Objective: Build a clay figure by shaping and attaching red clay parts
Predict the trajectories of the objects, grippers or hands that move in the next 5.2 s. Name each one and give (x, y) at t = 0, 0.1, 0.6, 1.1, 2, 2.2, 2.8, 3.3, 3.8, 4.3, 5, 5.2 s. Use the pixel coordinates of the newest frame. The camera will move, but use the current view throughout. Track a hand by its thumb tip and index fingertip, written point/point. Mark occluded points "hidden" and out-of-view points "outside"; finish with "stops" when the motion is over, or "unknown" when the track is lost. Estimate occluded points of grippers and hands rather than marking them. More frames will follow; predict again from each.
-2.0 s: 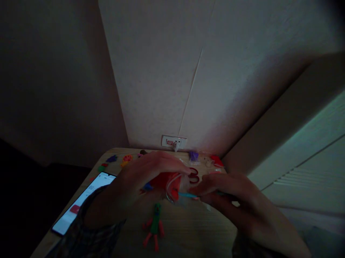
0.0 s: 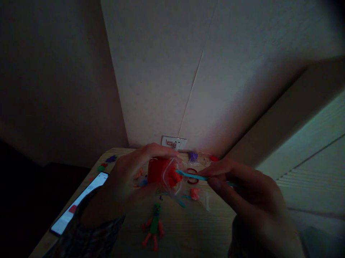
clear zip bag of red clay: (163, 173) (163, 174) (163, 178) (162, 188) (164, 178) (162, 178) (160, 186) (165, 197) (161, 195) (166, 186) (164, 181) (163, 181)
teal plastic sculpting tool: (197, 177) (197, 177) (190, 184) (189, 203) (214, 186) (197, 187) (188, 195) (195, 205) (194, 197) (217, 178) (200, 195) (213, 192)
left hand: (178, 185)/(180, 161) (181, 187)/(181, 163) (180, 195)/(185, 167) (180, 208)/(186, 181) (181, 191)/(184, 165) (179, 200)/(185, 166) (178, 203)/(190, 177) (187, 224)/(199, 194) (185, 221)/(191, 183) (182, 205)/(191, 169) (182, 200)/(190, 167) (180, 198)/(188, 164)
right hand: (201, 174)/(198, 183) (200, 178)/(196, 188) (208, 192)/(193, 198) (184, 195)/(191, 218) (214, 181)/(210, 192) (201, 187)/(193, 196) (194, 197)/(194, 223) (195, 197)/(197, 219) (201, 184)/(194, 210) (223, 172)/(211, 190) (205, 188)/(197, 210) (229, 191)/(207, 197)

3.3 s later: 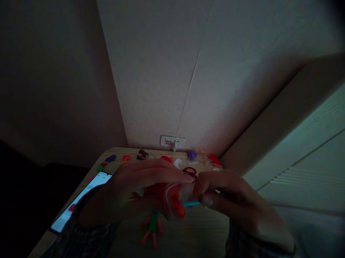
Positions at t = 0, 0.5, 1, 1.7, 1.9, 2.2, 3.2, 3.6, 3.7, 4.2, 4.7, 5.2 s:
clear zip bag of red clay: (163, 196) (159, 194) (163, 185) (162, 181) (161, 180) (161, 180) (160, 190) (158, 202) (155, 202) (149, 195) (153, 184) (155, 184)
teal plastic sculpting tool: (192, 204) (191, 196) (213, 176) (197, 193) (209, 191) (201, 183) (182, 198) (183, 211) (181, 211) (181, 201) (196, 180) (197, 189)
small lump of red clay: hidden hidden hidden hidden hidden hidden hidden hidden hidden (176, 221) (183, 193) (185, 194)
left hand: (184, 221)/(196, 192) (181, 219)/(188, 182) (180, 203)/(188, 169) (180, 199)/(187, 167) (178, 196)/(186, 164) (179, 196)/(187, 166) (175, 213)/(186, 184) (169, 242)/(186, 203) (168, 244)/(185, 203) (164, 223)/(171, 189) (167, 213)/(177, 171) (170, 212)/(179, 173)
right hand: (192, 196)/(195, 217) (197, 183)/(192, 208) (219, 171)/(208, 188) (202, 187)/(194, 208) (225, 190)/(204, 196) (215, 194)/(199, 194) (182, 191)/(180, 220) (175, 213)/(192, 218) (177, 211)/(189, 214) (180, 194)/(181, 207) (200, 175)/(196, 189) (201, 189)/(195, 202)

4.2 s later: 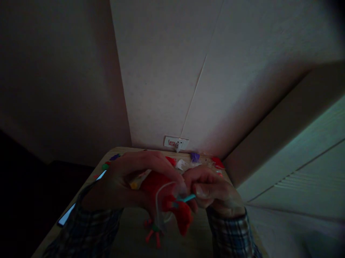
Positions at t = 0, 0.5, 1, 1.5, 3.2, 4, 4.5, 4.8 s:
clear zip bag of red clay: (158, 191) (162, 181) (163, 181) (165, 185) (160, 176) (162, 170) (160, 162) (162, 165)
teal plastic sculpting tool: (188, 199) (203, 179) (203, 188) hidden hidden (218, 167) (198, 158) (188, 153)
small lump of red clay: (183, 217) (190, 191) (191, 193) (184, 197) hidden (220, 158) (190, 149) (181, 146)
left hand: (173, 218)/(179, 186) (176, 209)/(185, 169) (177, 209)/(187, 171) (179, 206)/(189, 181) (174, 197)/(179, 165) (170, 175)/(176, 155) (182, 176)/(178, 151) (187, 175)/(182, 156)
right hand: (188, 191)/(187, 205) (207, 174)/(201, 188) (207, 188)/(201, 201) (204, 197)/(188, 220) unknown

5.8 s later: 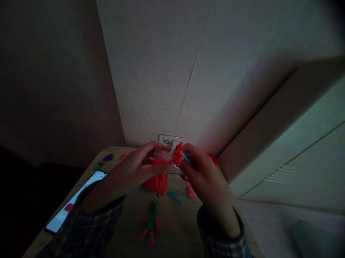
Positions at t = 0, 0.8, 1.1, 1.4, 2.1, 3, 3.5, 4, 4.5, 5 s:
clear zip bag of red clay: (157, 176) (170, 185) (163, 169) (162, 168) (163, 167) (167, 167) (163, 167) (159, 171) stops
teal plastic sculpting tool: (185, 158) (190, 155) (192, 154) (193, 153) (191, 152) (190, 152) (188, 151) (181, 155) (176, 161) (181, 157)
small lump of red clay: (178, 154) (198, 149) (187, 142) (186, 146) (183, 145) (181, 144) (182, 148) (175, 154) (166, 160) (155, 145)
left hand: (172, 164)/(170, 155) (182, 169)/(184, 172) (178, 162)/(175, 162) (173, 156)/(172, 158) (177, 153)/(169, 157) (171, 152)/(167, 157) (166, 160)/(164, 153) (168, 161)/(168, 153) (170, 167)/(175, 157) (160, 148)/(162, 144)
right hand: (172, 157)/(172, 162) (175, 156)/(182, 166) (170, 155)/(176, 157) (171, 154)/(177, 159) (175, 155)/(180, 163) (175, 156)/(178, 163) (185, 154)/(177, 158) (182, 160)/(169, 160) (177, 163)/(170, 172) (184, 164)/(181, 178)

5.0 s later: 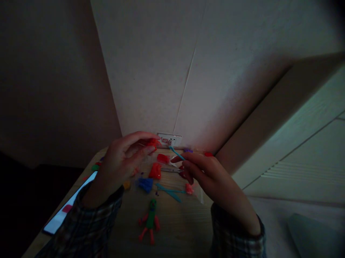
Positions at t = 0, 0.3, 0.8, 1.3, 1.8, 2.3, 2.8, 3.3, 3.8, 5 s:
teal plastic sculpting tool: (178, 155) (179, 157) (177, 172) (175, 188) stops
small lump of red clay: (153, 144) (152, 141) (152, 143) (152, 147) (169, 160) (175, 167) (172, 166) (176, 166) (176, 169) (175, 169)
left hand: (158, 147)/(160, 143) (154, 139)/(158, 136) (157, 145)/(155, 145) (161, 145)/(161, 142) (175, 158)/(180, 156) (182, 168)/(179, 170) (181, 166)/(185, 173) (183, 167)/(189, 174) (185, 164)/(192, 176) (187, 168)/(190, 180)
right hand: (182, 162)/(179, 176) (182, 162)/(178, 167) (172, 175)/(171, 169) (170, 157)/(170, 150) (164, 171)/(159, 151) (168, 168)/(162, 166) (167, 170)/(160, 159) (170, 171)/(164, 160) (167, 175)/(164, 162) (172, 167)/(171, 165)

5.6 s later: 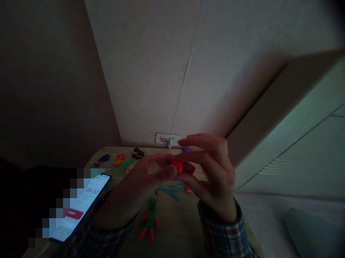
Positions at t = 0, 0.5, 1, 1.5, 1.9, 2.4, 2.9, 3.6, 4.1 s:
left hand: (187, 167)/(193, 174) (183, 168)/(191, 171) (185, 167)/(189, 178) (187, 174)/(191, 176) (186, 170)/(195, 172) (188, 168)/(192, 175) (186, 173)/(192, 177) unknown
right hand: (174, 165)/(172, 163) (173, 167)/(169, 165) (174, 167)/(169, 164) (173, 173)/(168, 167) (173, 167)/(169, 163) (175, 166)/(170, 164) (175, 171)/(170, 166) (176, 171)/(169, 165) (178, 167)/(167, 166)

